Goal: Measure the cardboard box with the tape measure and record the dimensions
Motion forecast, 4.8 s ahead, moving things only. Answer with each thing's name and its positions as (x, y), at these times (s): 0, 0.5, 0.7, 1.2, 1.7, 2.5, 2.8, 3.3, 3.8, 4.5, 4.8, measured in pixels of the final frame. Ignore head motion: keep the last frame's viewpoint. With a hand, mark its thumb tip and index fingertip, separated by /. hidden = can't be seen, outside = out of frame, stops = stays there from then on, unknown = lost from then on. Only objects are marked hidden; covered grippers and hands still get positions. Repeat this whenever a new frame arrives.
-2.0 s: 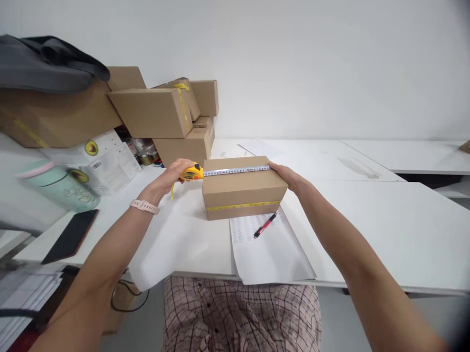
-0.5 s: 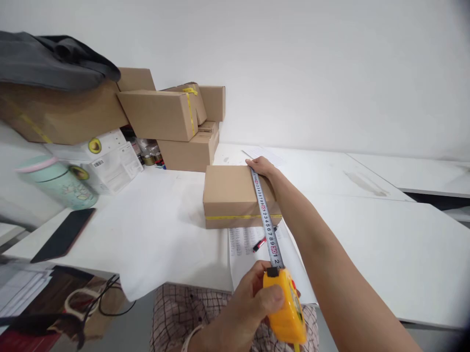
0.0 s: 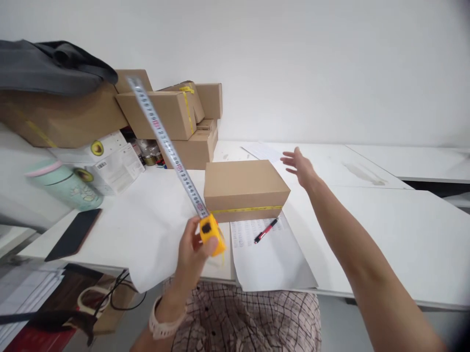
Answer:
yellow tape measure: (211, 235) (209, 189) (219, 194) (261, 260) (270, 273) (244, 271) (250, 276) (258, 289) (248, 231) (239, 176) (240, 176)
cardboard box with yellow tape stripe: (245, 189) (253, 185) (253, 177) (247, 168) (246, 168) (246, 182) (249, 191) (253, 188) stops
red and black pen: (266, 231) (266, 231) (266, 231) (266, 231) (266, 231) (266, 231) (266, 231) (266, 231) (263, 234) (278, 233) (284, 238)
left hand: (218, 234)/(208, 218) (212, 182)/(210, 181) (226, 189)/(218, 181) (268, 260)/(262, 249) (279, 282)/(271, 262) (251, 284)/(241, 254) (258, 295)/(250, 259) (267, 318)/(253, 257) unknown
right hand: (296, 145)/(281, 154) (275, 151)/(275, 159) (271, 142)/(272, 158) (261, 132)/(264, 150) (254, 139)/(263, 149) (269, 148)/(268, 160) (298, 186)/(282, 183) (293, 229)/(294, 244) (269, 233)/(267, 232) (278, 238)/(276, 236) (285, 241)/(279, 241)

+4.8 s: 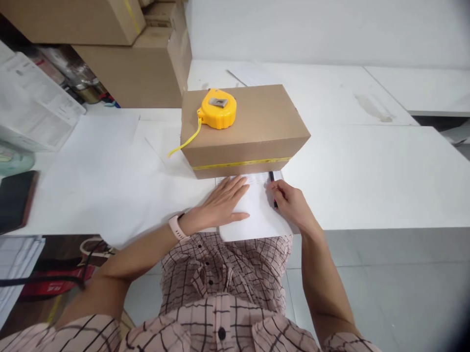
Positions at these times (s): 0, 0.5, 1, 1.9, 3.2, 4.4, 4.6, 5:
red and black pen: (273, 188) (299, 218) (271, 203) (273, 198) (271, 196) stops
left hand: (249, 210)/(253, 187) (247, 223)/(248, 198) (240, 217)/(245, 212) stops
right hand: (274, 191)/(267, 191) (293, 234)/(295, 224) (254, 189)/(253, 198) (247, 191)/(255, 201) (247, 191)/(255, 200) (249, 191)/(256, 199) stops

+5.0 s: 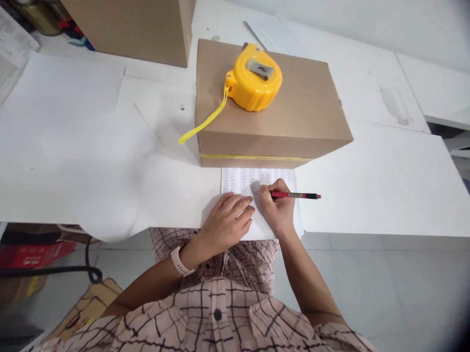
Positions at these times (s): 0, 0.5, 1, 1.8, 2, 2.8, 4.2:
yellow tape measure: (255, 79) (255, 79) (250, 77) (281, 149) (247, 135) (148, 66) (268, 245)
red and black pen: (290, 195) (304, 205) (261, 181) stops
left hand: (252, 217)/(255, 211) (250, 216)/(253, 210) (260, 144)/(269, 112) (334, 197)/(342, 108) (290, 166)/(295, 77) (126, 29)/(157, 34) (325, 322)/(299, 221)
right hand: (263, 187)/(270, 197) (281, 186)/(283, 192) (288, 193)/(282, 183) (427, 149)/(329, 160) (370, 117)/(342, 150) (323, 80)/(298, 99) (266, 50)/(287, 62)

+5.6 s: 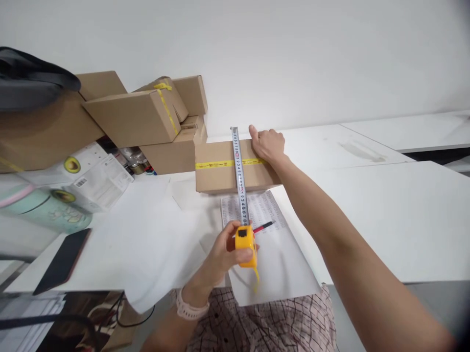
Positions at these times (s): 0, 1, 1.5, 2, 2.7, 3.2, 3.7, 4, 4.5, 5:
yellow tape measure: (245, 245) (254, 266) (238, 278) (246, 289) (254, 283) (259, 288) stops
cardboard box with yellow tape stripe: hidden (236, 165) (239, 185) (242, 183) stops
red and black pen: (259, 228) (259, 228) (259, 228) (259, 228) (257, 230) (262, 226) (289, 227) (289, 231) stops
left hand: (253, 252)/(246, 231) (265, 285)/(256, 248) (250, 297)/(239, 257) (260, 310)/(256, 262) (262, 308)/(251, 256) (267, 303)/(263, 267) stops

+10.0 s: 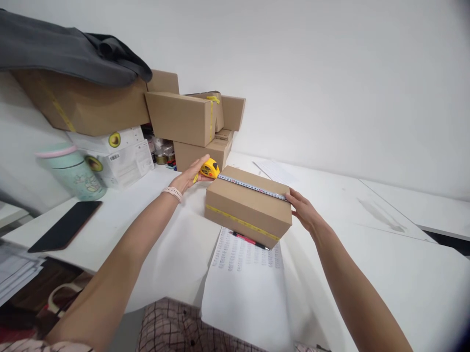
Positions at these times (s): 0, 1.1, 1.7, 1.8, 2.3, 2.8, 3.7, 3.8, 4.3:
yellow tape measure: (210, 169) (214, 191) (215, 188) (214, 187) (206, 181) (208, 181) (200, 271) (213, 290) (274, 268)
left hand: (211, 154)/(212, 163) (204, 180)/(213, 186) (202, 177)/(216, 183) (202, 176)/(214, 182) (195, 171)/(205, 177) (198, 169)/(203, 176) (187, 264)/(196, 260) (204, 283)/(211, 270) (284, 268)/(287, 257)
right hand: (284, 192)/(282, 187) (293, 194)/(287, 186) (299, 191)/(292, 184) (298, 191)/(292, 184) (290, 195)/(287, 186) (287, 199)/(293, 206) (278, 174)/(278, 187) (271, 173)/(271, 185) (266, 172)/(269, 182)

